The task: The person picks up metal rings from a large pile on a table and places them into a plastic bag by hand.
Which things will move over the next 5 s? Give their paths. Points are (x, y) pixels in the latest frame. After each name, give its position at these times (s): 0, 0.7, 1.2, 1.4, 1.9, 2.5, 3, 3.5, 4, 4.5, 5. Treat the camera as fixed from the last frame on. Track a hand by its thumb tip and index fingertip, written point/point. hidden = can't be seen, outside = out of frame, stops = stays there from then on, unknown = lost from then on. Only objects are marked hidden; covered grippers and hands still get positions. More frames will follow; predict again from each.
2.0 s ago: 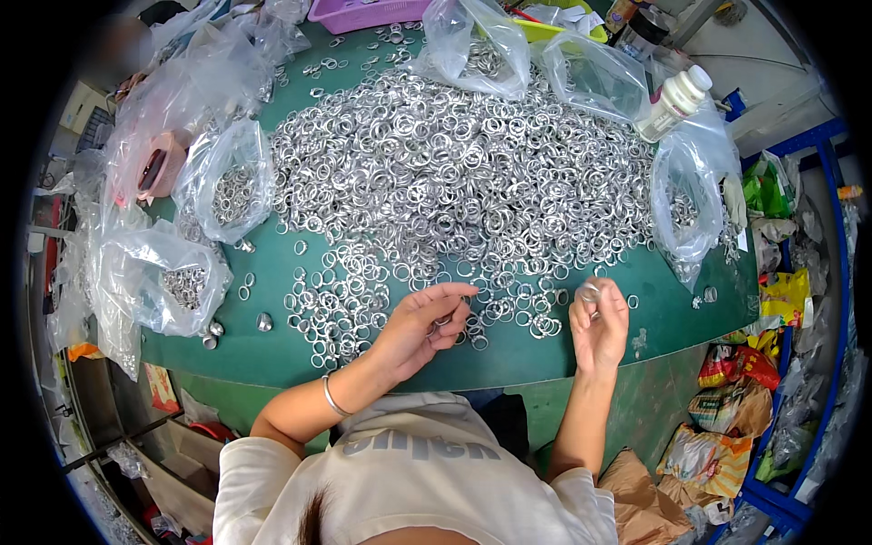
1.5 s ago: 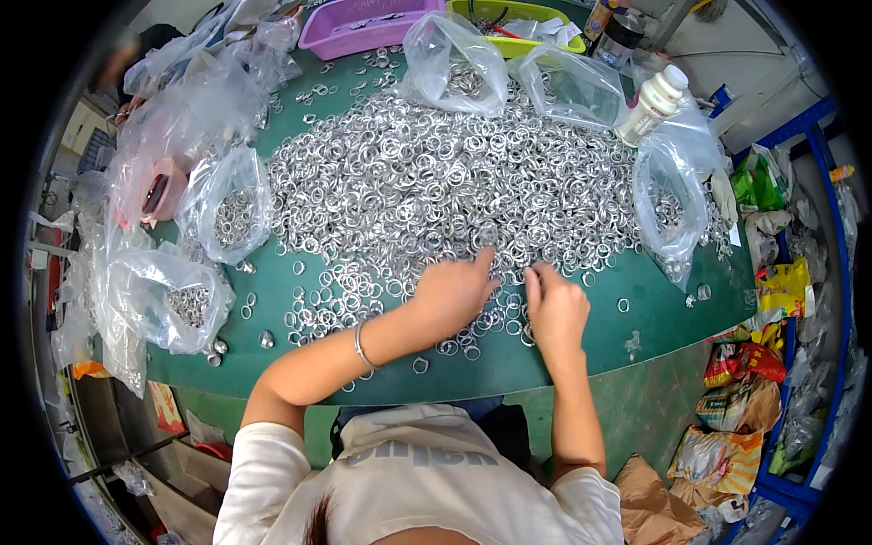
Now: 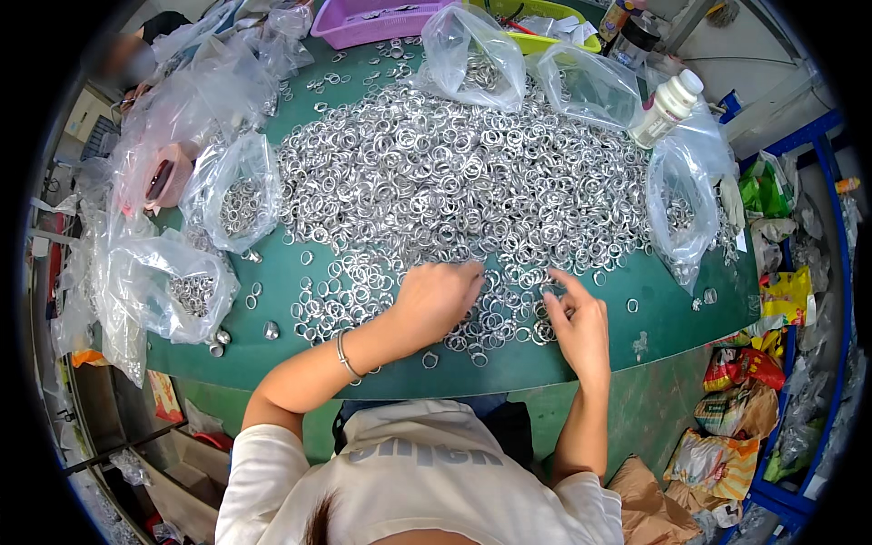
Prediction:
left hand: (483, 286)/(480, 276) (458, 323)/(461, 313) (454, 318)/(460, 295) (447, 324)/(459, 293) (477, 282)/(483, 233) (509, 293)/(509, 254) (517, 309)/(526, 268) (487, 324)/(498, 286) (471, 347)/(484, 314) (442, 367)/(458, 334) (412, 367)/(425, 346)
right hand: (543, 296)/(545, 280) (554, 297)/(557, 271) (546, 290)/(552, 268) (542, 310)/(546, 289) (541, 267)/(551, 245) (527, 283)/(548, 250) (545, 283)/(550, 261) (541, 309)/(542, 300) (534, 322)/(539, 305) (520, 341)/(517, 323) (511, 344)/(513, 332)

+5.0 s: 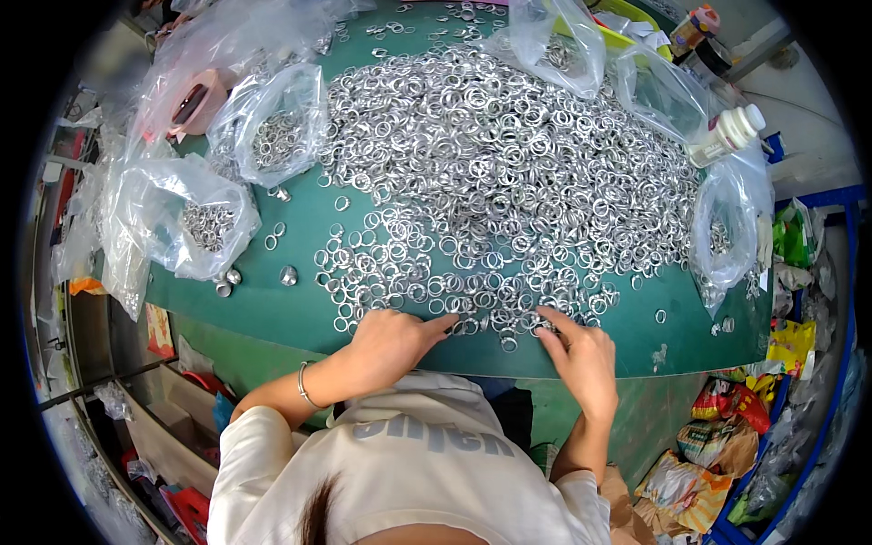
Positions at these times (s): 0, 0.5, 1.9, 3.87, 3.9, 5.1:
left hand: (435, 337)/(452, 318) (430, 338)/(429, 318) (430, 287)/(435, 272) (434, 257)/(439, 227) (431, 260)/(437, 231) (418, 266)/(424, 249)
right hand: (541, 331)/(544, 319) (510, 330)/(515, 313) (504, 292)/(508, 270) (463, 271)/(471, 233) (462, 275)/(467, 239) (450, 238)/(457, 224)

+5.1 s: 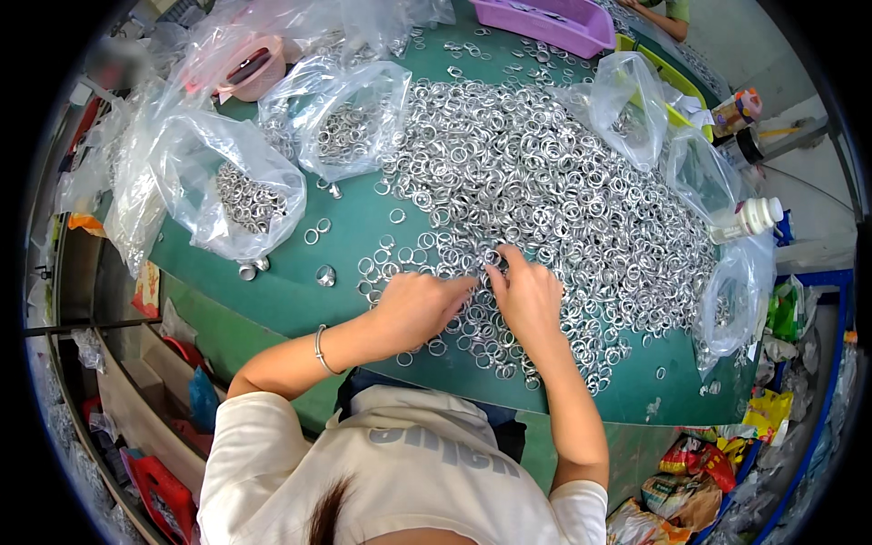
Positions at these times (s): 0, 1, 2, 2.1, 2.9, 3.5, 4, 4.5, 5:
shiny metal ring piece: hidden (505, 317) (518, 334) (515, 334) (578, 351) hidden hidden hidden hidden
bunch of silver rings: hidden hidden hidden hidden hidden hidden hidden (653, 344) (660, 311)
left hand: (461, 294)/(469, 279) (488, 318)/(499, 302) (504, 337)/(503, 334) (505, 336)/(499, 338) (539, 355)/(540, 350) (574, 309)/(582, 302) (609, 305)/(613, 308) (610, 281)/(624, 271) (615, 284)/(617, 278)
right hand: (494, 272)/(502, 261) (512, 313)/(504, 324) (525, 332)/(517, 345) (525, 335)/(524, 338) (593, 354)/(592, 352) (680, 368)/(678, 372) (624, 300)/(634, 300) (658, 331)/(649, 340) (658, 293)/(657, 301)

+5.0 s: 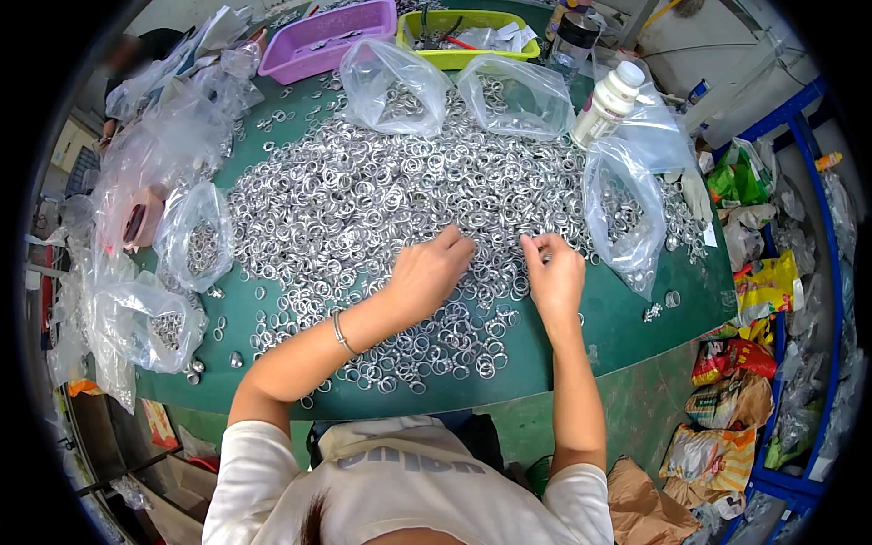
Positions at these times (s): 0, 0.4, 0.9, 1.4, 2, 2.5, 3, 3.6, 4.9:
bunch of silver rings: (545, 255) (555, 288) hidden hidden (596, 302) (592, 312) (587, 324) (557, 291) (537, 329)
small bunch of silver rings: hidden hidden hidden hidden hidden hidden hidden (435, 334) (471, 324)
left hand: (468, 256)/(468, 249) (463, 253)/(468, 227) (459, 268)/(465, 243) (465, 294)/(471, 268) (457, 296)/(459, 273) (496, 300)/(506, 285) (517, 288)/(512, 291) (453, 305)/(464, 313) (497, 325)/(501, 312)
right hand: (530, 239)/(538, 246) (537, 275)/(542, 272) (507, 286)/(515, 269) (533, 273)/(539, 257) (576, 289)/(582, 286) (541, 309)/(550, 303) (601, 294)/(594, 307) (538, 278)/(541, 275) (541, 298)/(529, 309)

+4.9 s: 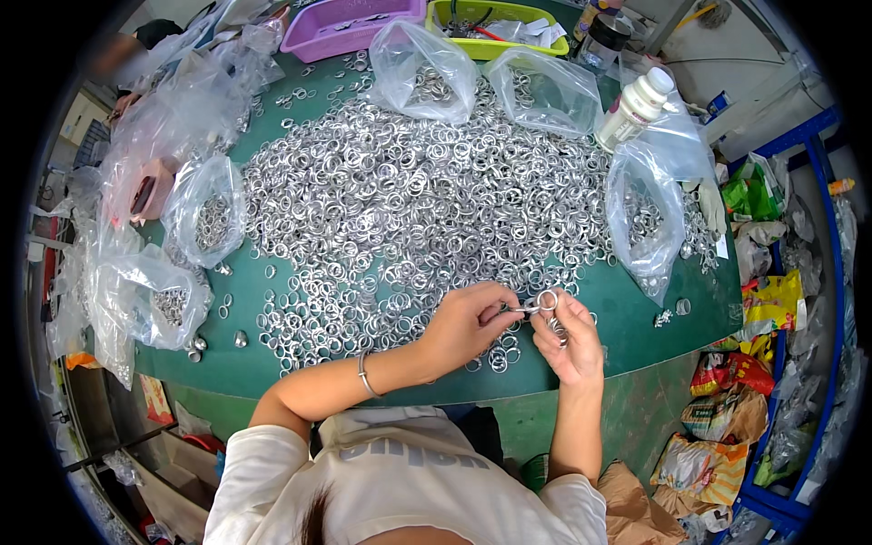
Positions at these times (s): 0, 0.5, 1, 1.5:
bunch of silver rings: (555, 326) (543, 333) stops
small bunch of silver rings: (488, 316) (463, 294) (467, 307) (470, 321)
left hand: (514, 319)/(519, 306) (502, 297)/(501, 284) (500, 318)/(501, 309) (489, 339)/(486, 332)
right hand: (561, 295)/(548, 305) (547, 299)/(531, 309) (535, 305)/(522, 314) (510, 330)/(511, 331)

